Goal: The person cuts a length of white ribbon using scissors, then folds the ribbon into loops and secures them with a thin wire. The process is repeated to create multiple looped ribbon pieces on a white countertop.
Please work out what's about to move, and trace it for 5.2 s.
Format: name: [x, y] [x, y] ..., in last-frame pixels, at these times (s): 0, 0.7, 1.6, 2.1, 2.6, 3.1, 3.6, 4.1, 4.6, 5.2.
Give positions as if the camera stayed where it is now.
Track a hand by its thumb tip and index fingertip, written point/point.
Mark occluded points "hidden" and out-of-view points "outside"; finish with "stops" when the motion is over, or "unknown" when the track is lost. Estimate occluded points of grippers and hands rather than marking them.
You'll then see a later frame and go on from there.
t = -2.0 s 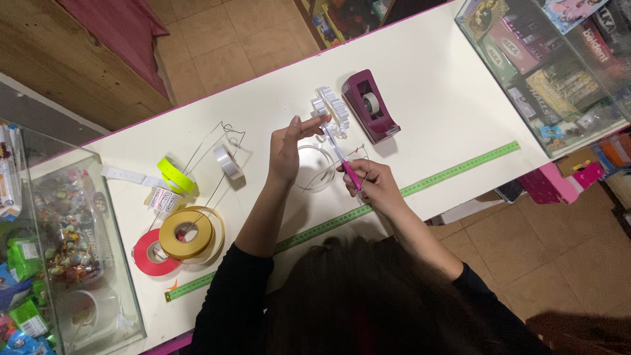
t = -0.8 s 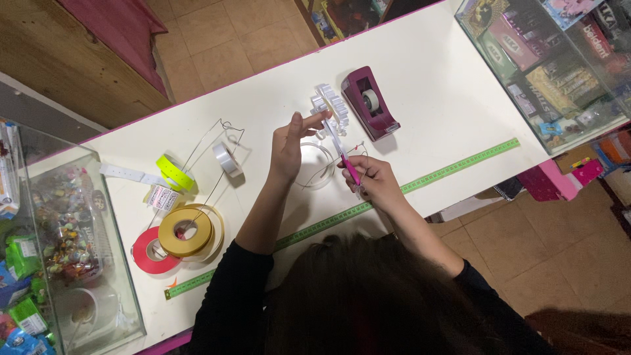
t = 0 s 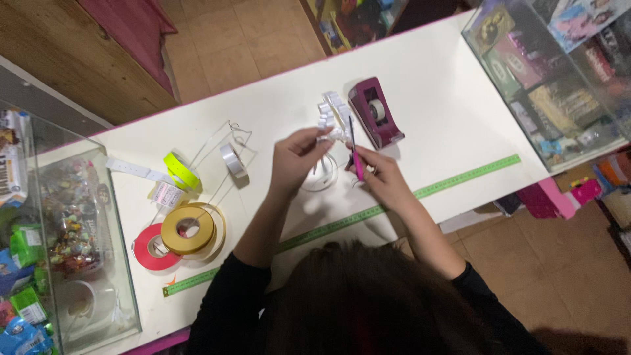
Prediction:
pink and purple scissors: [356, 156] [331, 179] [332, 180] [308, 180] [308, 180] [324, 182] [338, 191] [337, 183] [346, 171] [368, 159]
short looped white ribbon piece: [330, 136] [315, 138] [325, 144] [316, 140] [303, 129] [348, 164] [361, 180] [355, 171] [331, 144] [333, 150]
left hand: [329, 145]/[327, 130] [333, 151]/[324, 137] [332, 156]/[328, 144] [324, 148]/[318, 142] [313, 144]/[308, 137] [349, 179]/[349, 175] [357, 196]/[359, 191] [353, 188]/[353, 181] [333, 154]/[337, 154] [321, 142]/[338, 145]
right hand: [351, 171]/[349, 149] [320, 200]/[329, 149] [327, 195]/[331, 157] [333, 195]/[338, 145] [398, 155]/[385, 152] [337, 175]/[331, 180] [344, 193]/[336, 190] [342, 177]/[336, 181] [347, 163]/[339, 159] [351, 157]/[355, 163]

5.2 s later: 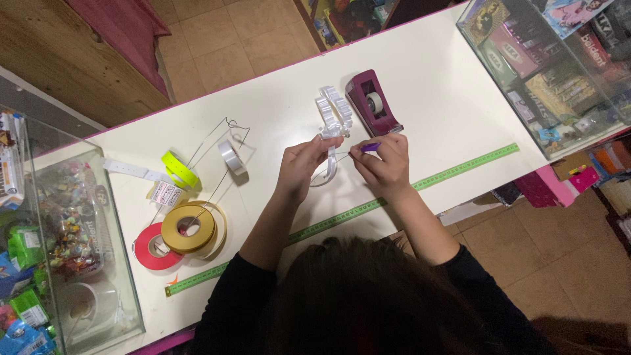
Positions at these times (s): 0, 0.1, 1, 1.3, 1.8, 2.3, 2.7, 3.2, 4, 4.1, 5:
pink and purple scissors: [367, 149] [366, 148] [357, 157] [354, 162] [351, 164] [347, 163] [343, 150] [341, 164] [358, 161] [353, 161] [340, 148]
short looped white ribbon piece: [331, 143] [332, 144] [332, 153] [331, 156] [330, 156] [326, 158] [325, 156] [318, 154] [318, 152] [318, 152] [325, 150]
left hand: [319, 135]/[336, 138] [320, 136]/[338, 140] [331, 159]/[331, 164] [330, 165]/[326, 166] [327, 167]/[333, 161] [331, 166]/[331, 163] [333, 160]/[333, 158] [324, 150]/[323, 148] [323, 150]/[322, 149] [324, 153]/[320, 153] [331, 159]/[327, 163]
right hand: [350, 149]/[354, 155] [346, 150]/[352, 153] [342, 155]/[355, 162] [340, 158]/[352, 166] [340, 160]/[351, 167] [336, 166]/[348, 168] [331, 162]/[339, 160] [327, 177]/[334, 173] [340, 166]/[349, 169] [336, 164]/[347, 170] [328, 162]/[341, 164]

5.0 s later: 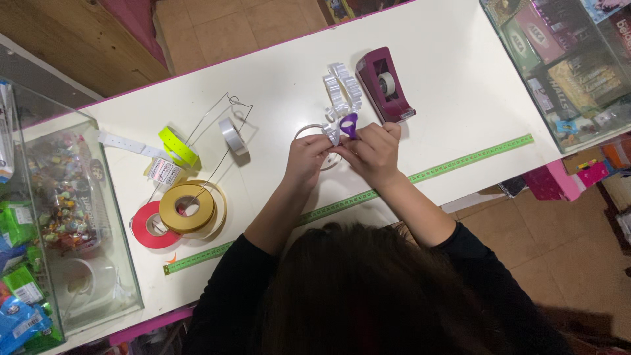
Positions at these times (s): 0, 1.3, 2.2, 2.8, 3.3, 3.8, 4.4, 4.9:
pink and purple scissors: [349, 130] [361, 157] [358, 168] stops
short looped white ribbon piece: [331, 131] [321, 130] [335, 145] [346, 139] [365, 127] [342, 136] [335, 139] [334, 139]
left hand: [337, 141]/[332, 145] [327, 138]/[328, 134] [336, 155]/[337, 150] [345, 168]/[347, 158] [329, 203]/[343, 197] [337, 147]/[337, 136] [333, 144]/[333, 131] [329, 142]/[331, 132]
right hand: [334, 144]/[348, 147] [354, 167]/[359, 140] [340, 147]/[334, 109] [347, 139]/[341, 106] [365, 128]/[360, 93] [341, 143]/[342, 124] [339, 145]/[342, 132] [343, 145]/[344, 131]

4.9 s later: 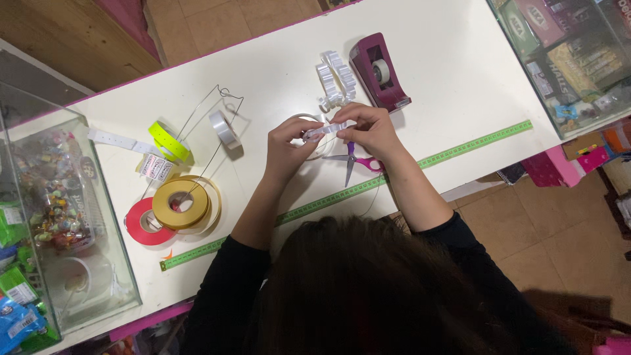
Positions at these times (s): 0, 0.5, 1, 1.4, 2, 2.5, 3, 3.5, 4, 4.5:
short looped white ribbon piece: [326, 130] [325, 130] [323, 129] [315, 133] [314, 135] [315, 134] [329, 142] [330, 144] [308, 92] [312, 81]
curled length of white ribbon: [309, 129] [309, 129] [309, 129] [309, 129] [309, 129] [309, 129] [309, 129] [309, 129] [309, 129] [313, 165]
left hand: [321, 133]/[323, 122] [322, 135]/[323, 123] [324, 136]/[321, 119] [322, 133]/[322, 124] [320, 134]/[322, 127] [325, 134]/[322, 118] [316, 134]/[322, 131] [328, 145]/[330, 141] [308, 93]/[304, 90] [303, 131]/[302, 122]
right hand: [335, 135]/[336, 121] [336, 133]/[337, 122] [337, 130]/[337, 116] [327, 137]/[326, 122] [330, 136]/[330, 125] [329, 136]/[329, 122] [334, 131]/[331, 120] [330, 129]/[330, 119] [349, 121]/[346, 116] [334, 138]/[332, 134]

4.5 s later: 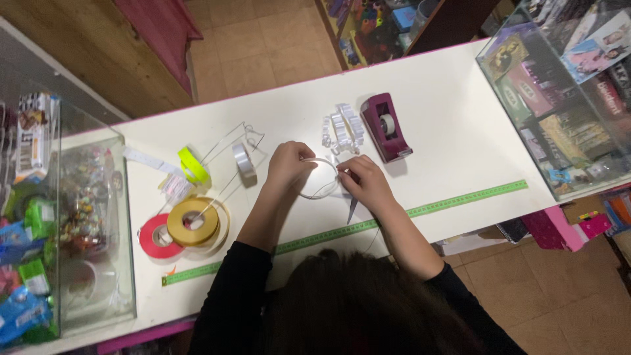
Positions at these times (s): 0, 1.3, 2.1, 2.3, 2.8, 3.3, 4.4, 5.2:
curled length of white ribbon: [317, 178] [311, 157] [313, 161] [313, 159] [320, 166] [311, 183] [319, 185] [314, 182]
left hand: [313, 165]/[313, 158] [328, 181]/[316, 159] [293, 152]/[289, 137] [294, 147]/[293, 141] [319, 167]/[319, 163] [313, 161]/[307, 156] stops
right hand: [340, 174]/[338, 170] [325, 142]/[326, 124] [315, 148]/[316, 141] [322, 140]/[325, 134] [319, 137]/[334, 135] [315, 144]/[327, 141] [315, 155]/[314, 160] [314, 161]/[314, 163]

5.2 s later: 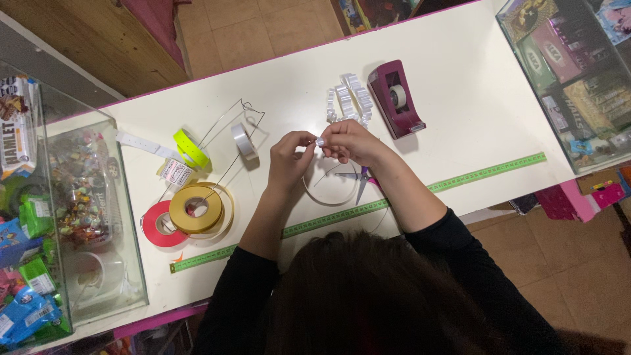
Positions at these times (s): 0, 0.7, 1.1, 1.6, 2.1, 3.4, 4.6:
curled length of white ribbon: [326, 176] [328, 170] [323, 171] [329, 162] [331, 172] stops
right hand: [321, 143]/[320, 144] [323, 134]/[321, 132] [324, 136]/[323, 130] [321, 130]/[330, 120] [318, 135]/[324, 127] [320, 139]/[319, 135] [317, 136]/[316, 139]

